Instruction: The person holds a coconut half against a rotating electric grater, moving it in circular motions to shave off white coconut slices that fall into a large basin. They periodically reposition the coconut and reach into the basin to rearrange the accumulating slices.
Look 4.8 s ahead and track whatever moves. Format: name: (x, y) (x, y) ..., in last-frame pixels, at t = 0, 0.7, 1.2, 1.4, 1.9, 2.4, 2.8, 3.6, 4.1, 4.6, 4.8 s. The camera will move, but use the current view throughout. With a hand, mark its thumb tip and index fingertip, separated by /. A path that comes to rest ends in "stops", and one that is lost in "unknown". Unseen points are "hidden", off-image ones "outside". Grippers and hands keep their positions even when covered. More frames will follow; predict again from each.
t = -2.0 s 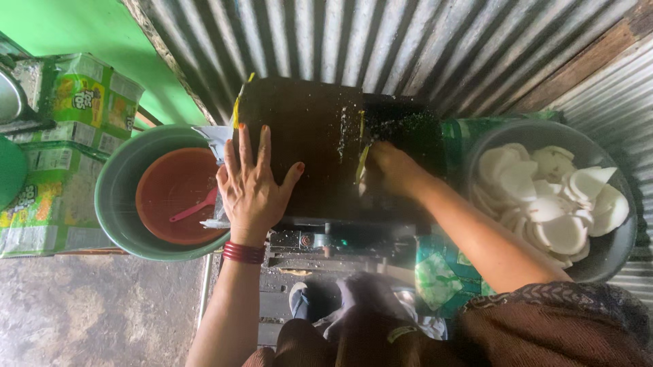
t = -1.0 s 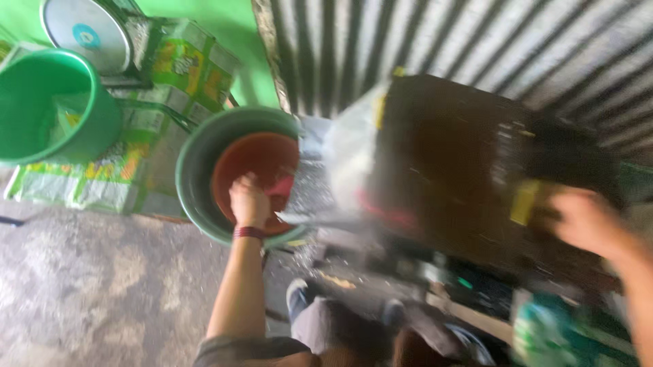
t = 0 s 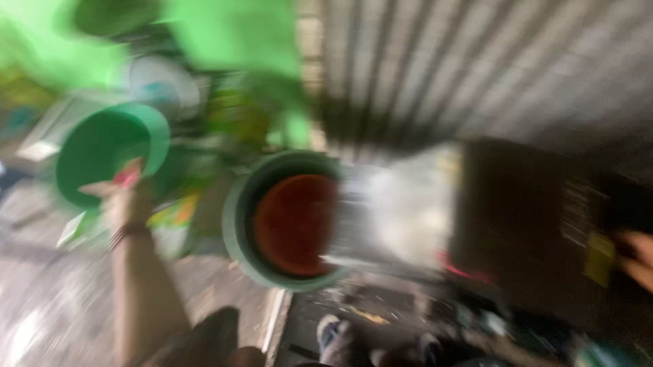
pink plastic spoon: (126, 178) hidden hidden hidden hidden hidden (183, 189) stops
small white coconut piece: hidden (535, 257) (517, 258) (550, 266) hidden hidden hidden hidden hidden hidden hidden
white coconut flesh piece: hidden hidden hidden hidden hidden (643, 234) (561, 217) (535, 218) (554, 224) (519, 215) (517, 216)
left hand: (145, 159)/(116, 165) (513, 261)/(483, 197) (501, 262)/(472, 200) (502, 259)/(471, 198) (505, 247)/(471, 188) (502, 242)/(469, 184) (499, 240)/(467, 184) (495, 240)/(465, 182) (496, 239)/(465, 180) (491, 235)/(460, 180) (493, 234)/(465, 179)
right hand: (617, 262)/(615, 234) (552, 269)/(542, 267) (524, 271)/(526, 263) (573, 258)/(572, 253) outside outside (579, 228)/(571, 193) (574, 225)/(558, 202) (593, 233)/(571, 203) (544, 215)/(534, 203) (544, 223)/(533, 199)

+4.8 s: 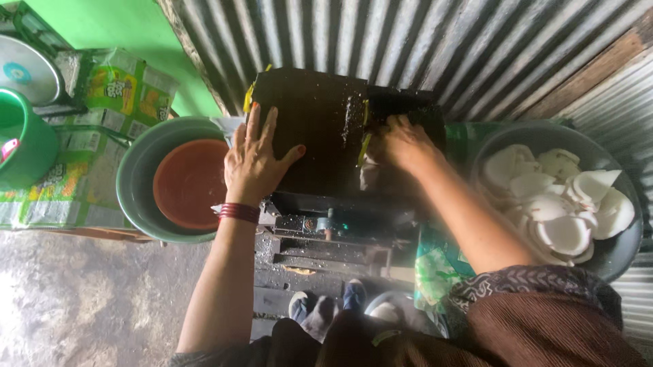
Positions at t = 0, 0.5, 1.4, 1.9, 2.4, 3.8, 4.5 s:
white coconut flesh piece: (374, 149) (379, 151) (380, 155) (376, 156) (375, 159) (376, 158) (375, 165)
right hand: (393, 151)/(385, 133) (387, 152)/(380, 130) (393, 157)/(390, 152) (387, 165)/(386, 158) (388, 162)/(385, 157) (384, 164)/(383, 159) (372, 171)/(386, 170)

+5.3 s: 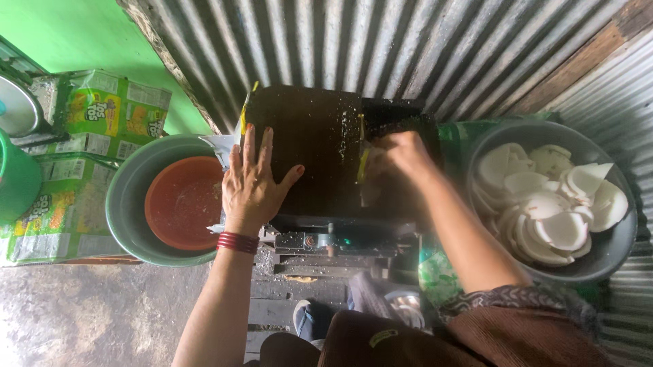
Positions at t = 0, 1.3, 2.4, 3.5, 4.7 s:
white coconut flesh piece: (375, 161) (371, 169) (368, 168) (365, 170) (396, 158)
right hand: (385, 156)/(379, 146) (402, 177)/(379, 174) (391, 174)/(377, 169) (368, 168)/(363, 173) (405, 164)/(397, 133)

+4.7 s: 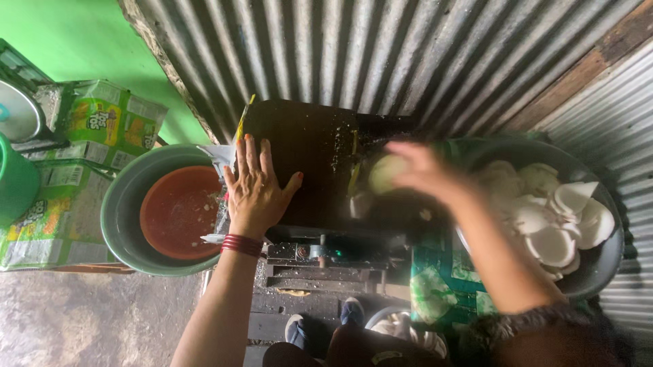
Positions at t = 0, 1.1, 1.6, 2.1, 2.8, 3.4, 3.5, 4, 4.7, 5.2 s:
white coconut flesh piece: (388, 173) (367, 186) (365, 183) (360, 184) stops
left hand: (300, 176)/(261, 140) (301, 178)/(261, 141) (301, 176)/(261, 140) (301, 176)/(261, 141) (300, 176)/(260, 140) (303, 176)/(262, 140) (301, 176)/(261, 139) (290, 183)/(242, 141) stops
right hand: (396, 180)/(389, 150) (384, 187)/(381, 179) (383, 187)/(378, 174) (364, 199)/(370, 175) (377, 187)/(374, 178) (364, 195)/(368, 158) (371, 191)/(363, 170) (373, 188)/(374, 183) (362, 186)/(365, 188) (365, 185)/(363, 186)

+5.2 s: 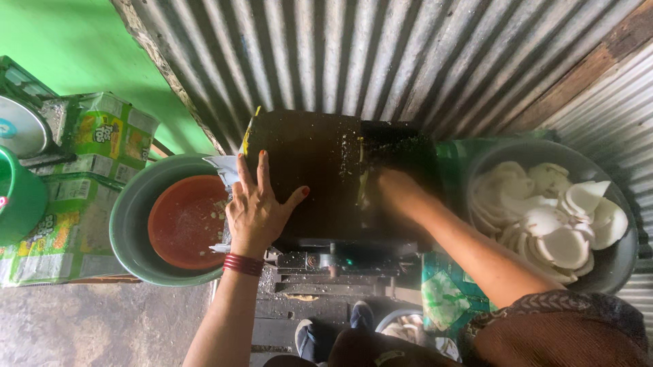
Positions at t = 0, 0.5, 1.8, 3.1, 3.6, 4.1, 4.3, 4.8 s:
right hand: (376, 191)/(374, 191) (375, 192)/(375, 191) (378, 197)/(378, 195) (392, 168)/(393, 163) (499, 177)/(505, 164) (498, 181)/(498, 171) (538, 176)/(541, 168) (572, 192)/(582, 190)

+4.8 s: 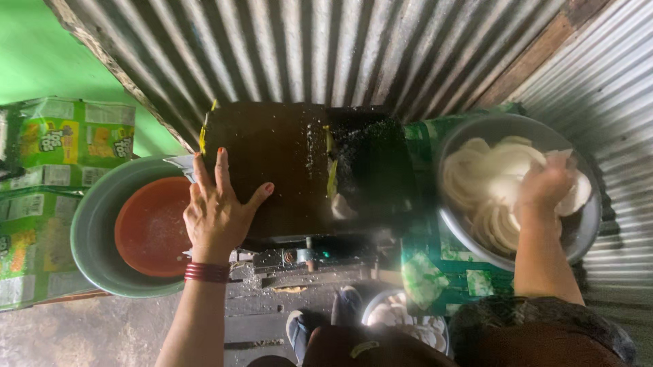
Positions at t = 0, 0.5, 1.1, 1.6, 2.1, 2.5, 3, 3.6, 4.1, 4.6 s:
stack of curved white coconut pieces: (522, 165) (524, 148) (349, 162) (348, 154) (353, 166) (347, 167) (343, 166) (349, 164) (356, 155) (356, 149)
left hand: (273, 189)/(219, 150) (271, 186)/(216, 146) (270, 181)/(217, 143) (271, 182)/(217, 145) (272, 182)/(218, 144) (271, 182)/(217, 144) (270, 184)/(218, 146) (268, 184)/(217, 146) (309, 175)/(312, 161) (328, 192)/(315, 192)
right hand: (538, 162)/(547, 159) (531, 158)/(539, 130) (353, 165)/(348, 146) (366, 150)/(360, 139) (360, 189)/(346, 154) (356, 182)/(345, 141) (347, 177)/(342, 139) (362, 183)/(352, 133) (365, 175)/(364, 128) (358, 164)/(364, 125)

